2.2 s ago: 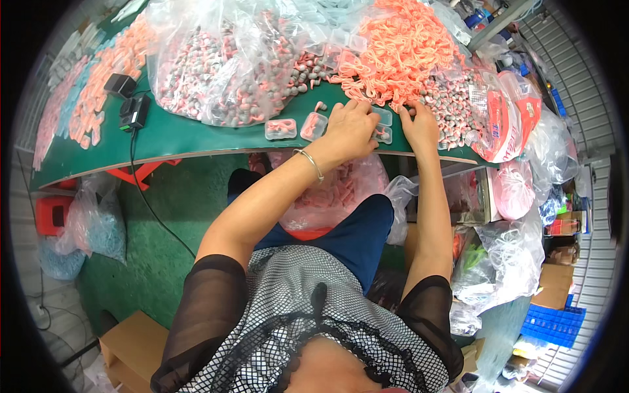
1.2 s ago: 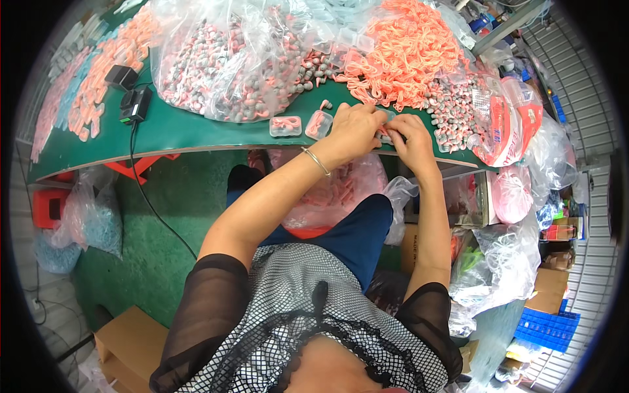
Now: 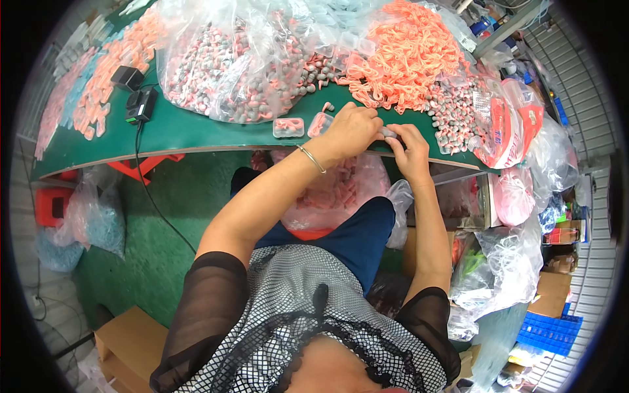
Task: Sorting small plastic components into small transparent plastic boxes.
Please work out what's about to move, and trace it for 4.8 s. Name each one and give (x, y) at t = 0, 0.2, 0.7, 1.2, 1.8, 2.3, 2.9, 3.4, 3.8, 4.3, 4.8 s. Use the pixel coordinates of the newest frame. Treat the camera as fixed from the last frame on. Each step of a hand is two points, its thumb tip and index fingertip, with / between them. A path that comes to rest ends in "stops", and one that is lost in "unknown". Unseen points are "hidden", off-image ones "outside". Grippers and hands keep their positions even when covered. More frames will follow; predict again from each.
small clear plastic box: (387, 133) (382, 134) (365, 135) (366, 134) (369, 132) stops
small clear plastic box: hidden hidden hidden (395, 99) (402, 118) (397, 128) (400, 128) (399, 127) (400, 134) (405, 131) (405, 131)
coiled orange cord: hidden hidden hidden (390, 121) (398, 134) (393, 121) hidden hidden hidden hidden hidden
left hand: (377, 138)/(376, 127) (370, 140)/(372, 129) (365, 140)/(366, 130) (377, 128)/(374, 108) (389, 140)/(388, 133) (369, 117)/(364, 114) (361, 108)/(362, 103) (330, 93)/(331, 84) (322, 94)/(325, 92) (333, 101)/(333, 101) (350, 106)/(352, 105)
right hand: (387, 140)/(391, 127) (383, 138)/(386, 129) (374, 78)/(379, 72) (403, 122)/(405, 114) (403, 140)/(406, 131) (404, 124)/(405, 119) (413, 133)/(410, 129) (391, 140)/(399, 138) (399, 130)/(400, 125) (436, 108)/(437, 105) (428, 122)/(430, 118)

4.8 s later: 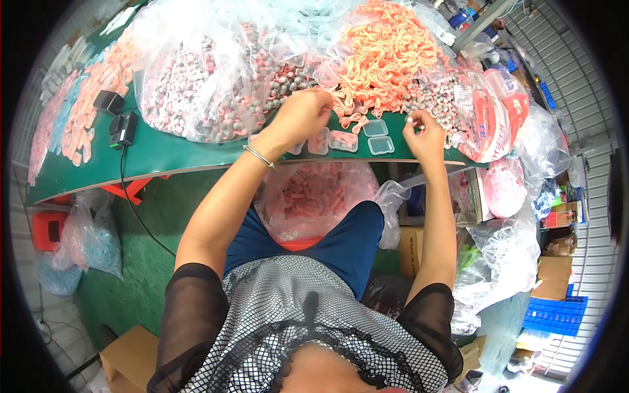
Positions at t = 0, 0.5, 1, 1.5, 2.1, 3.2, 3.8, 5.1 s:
coiled orange cord: hidden hidden hidden hidden hidden (388, 130) (385, 142) (380, 144)
left hand: (327, 114)/(329, 113) (382, 142)/(380, 140) (384, 141)/(382, 138) (380, 154)/(380, 142) (374, 153)/(375, 144) (376, 153)/(380, 131) (374, 155)/(377, 143) (371, 154)/(368, 140)
right hand: (410, 123)/(412, 119) (390, 144)/(391, 139) (393, 145)/(393, 139) (392, 145)/(393, 139) (388, 147)/(392, 147) (396, 134)/(394, 128) (391, 127)/(388, 119) (394, 141)/(394, 136)

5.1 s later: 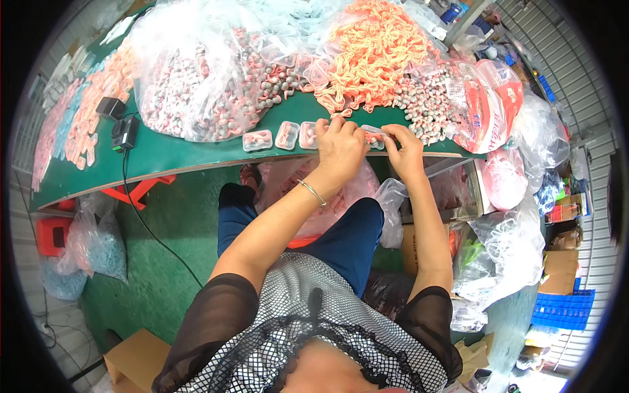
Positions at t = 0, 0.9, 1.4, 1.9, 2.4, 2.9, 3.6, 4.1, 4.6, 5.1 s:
small clear plastic box: (374, 138) (365, 144) (333, 131) (328, 134) (333, 189) hidden hidden hidden hidden hidden
left hand: (364, 148)/(360, 135) (356, 150)/(355, 135) (306, 151)/(308, 124) (311, 150)/(317, 123) (329, 198)/(327, 177) (317, 205)/(315, 194) (314, 85)/(314, 85) (298, 121)/(302, 119) (292, 99)/(294, 94) (289, 102)/(291, 99)
right hand: (386, 135)/(386, 129) (367, 147)/(371, 136) (328, 147)/(334, 124) (324, 144)/(329, 123) (333, 190)/(337, 181) (317, 199)/(316, 198) (342, 188)/(338, 183) (345, 132)/(338, 119) (324, 148)/(324, 136) (413, 128)/(413, 123)

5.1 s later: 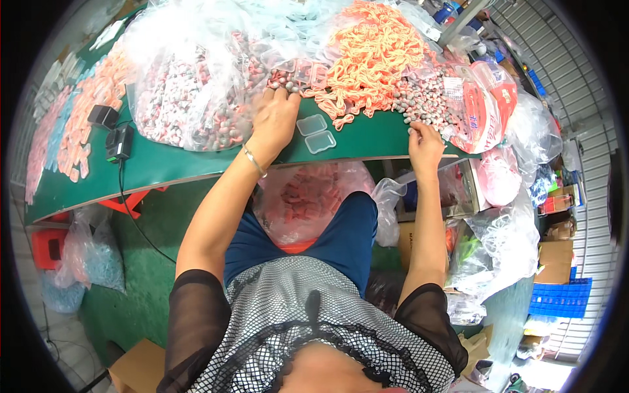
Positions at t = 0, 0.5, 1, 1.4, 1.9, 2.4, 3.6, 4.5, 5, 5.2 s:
coiled orange cord: hidden hidden hidden hidden hidden hidden (345, 125) (322, 139) (319, 140) hidden
left hand: (288, 108)/(290, 105) (290, 127)/(291, 123) (292, 128)/(292, 122) (309, 139)/(308, 131) (312, 139)/(310, 132) (318, 143)/(315, 139) (320, 152)/(314, 137) (320, 153)/(314, 138) (319, 150)/(311, 127) (318, 148)/(315, 132)
right hand: (411, 131)/(411, 126) (408, 117)/(410, 114) (408, 116)/(410, 110) (406, 118)/(404, 112) (404, 119)/(408, 113) (343, 140)/(338, 131) (354, 123)/(353, 116) (333, 124)/(328, 115) (335, 136)/(332, 125) (333, 145)/(329, 132)

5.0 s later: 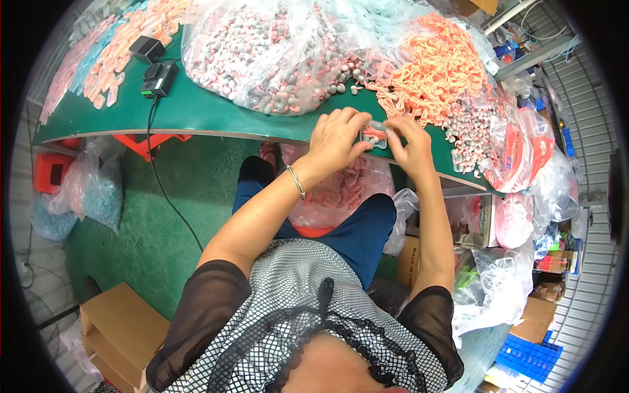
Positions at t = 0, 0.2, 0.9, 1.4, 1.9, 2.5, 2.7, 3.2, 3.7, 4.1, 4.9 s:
small clear plastic box: (374, 135) (377, 135) (351, 127) stops
small clear plastic box: hidden hidden hidden (393, 96) (394, 137) stops
coiled orange cord: hidden hidden hidden hidden hidden hidden hidden hidden hidden (392, 109) (392, 139)
small pink and grey nose clip: hidden hidden hidden hidden hidden hidden (449, 135) (402, 145) (394, 148) hidden hidden
left hand: (368, 144)/(368, 119) (368, 141)/(369, 125) (350, 136)/(349, 122) (349, 100)/(355, 86) (358, 97)/(361, 93) (358, 100)/(358, 102) (369, 107)/(371, 105) (385, 143)/(386, 139) (385, 153)/(386, 137) stops
right hand: (386, 135)/(387, 124) (382, 143)/(382, 129) (376, 75)/(384, 57) (408, 93)/(410, 85) (406, 134)/(411, 122) (448, 137)/(452, 134) (447, 136)/(450, 133) (404, 146)/(409, 141) (398, 149)/(403, 148) (390, 114)/(396, 108) (401, 146)/(402, 141)

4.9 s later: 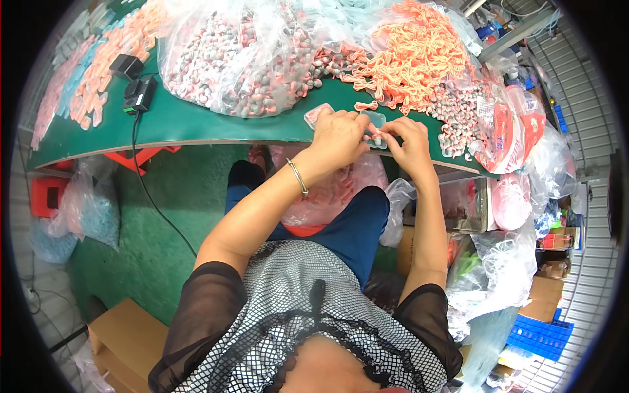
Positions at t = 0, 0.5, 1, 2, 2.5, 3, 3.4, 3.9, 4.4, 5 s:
small clear plastic box: (375, 131) (375, 131) (379, 135) (363, 130) (356, 134) (354, 135) stops
small clear plastic box: hidden hidden hidden hidden (380, 123) (380, 118) (401, 105) (391, 132) stops
left hand: (364, 146)/(364, 128) (362, 147)/(364, 130) (366, 140)/(370, 125) (351, 140)/(353, 125) (347, 142)/(348, 126) (349, 142)/(349, 124) (346, 116)/(351, 113) (346, 108)/(347, 105) (334, 80)/(338, 75) (334, 77)/(338, 74)
right hand: (384, 136)/(385, 130) (385, 122)/(387, 114) (383, 142)/(383, 127) (378, 99)/(386, 90) (379, 129)/(387, 118) (377, 127)/(384, 110) (417, 107)/(416, 97) (397, 120)/(397, 110) (401, 118)/(402, 110) (429, 133)/(428, 126)

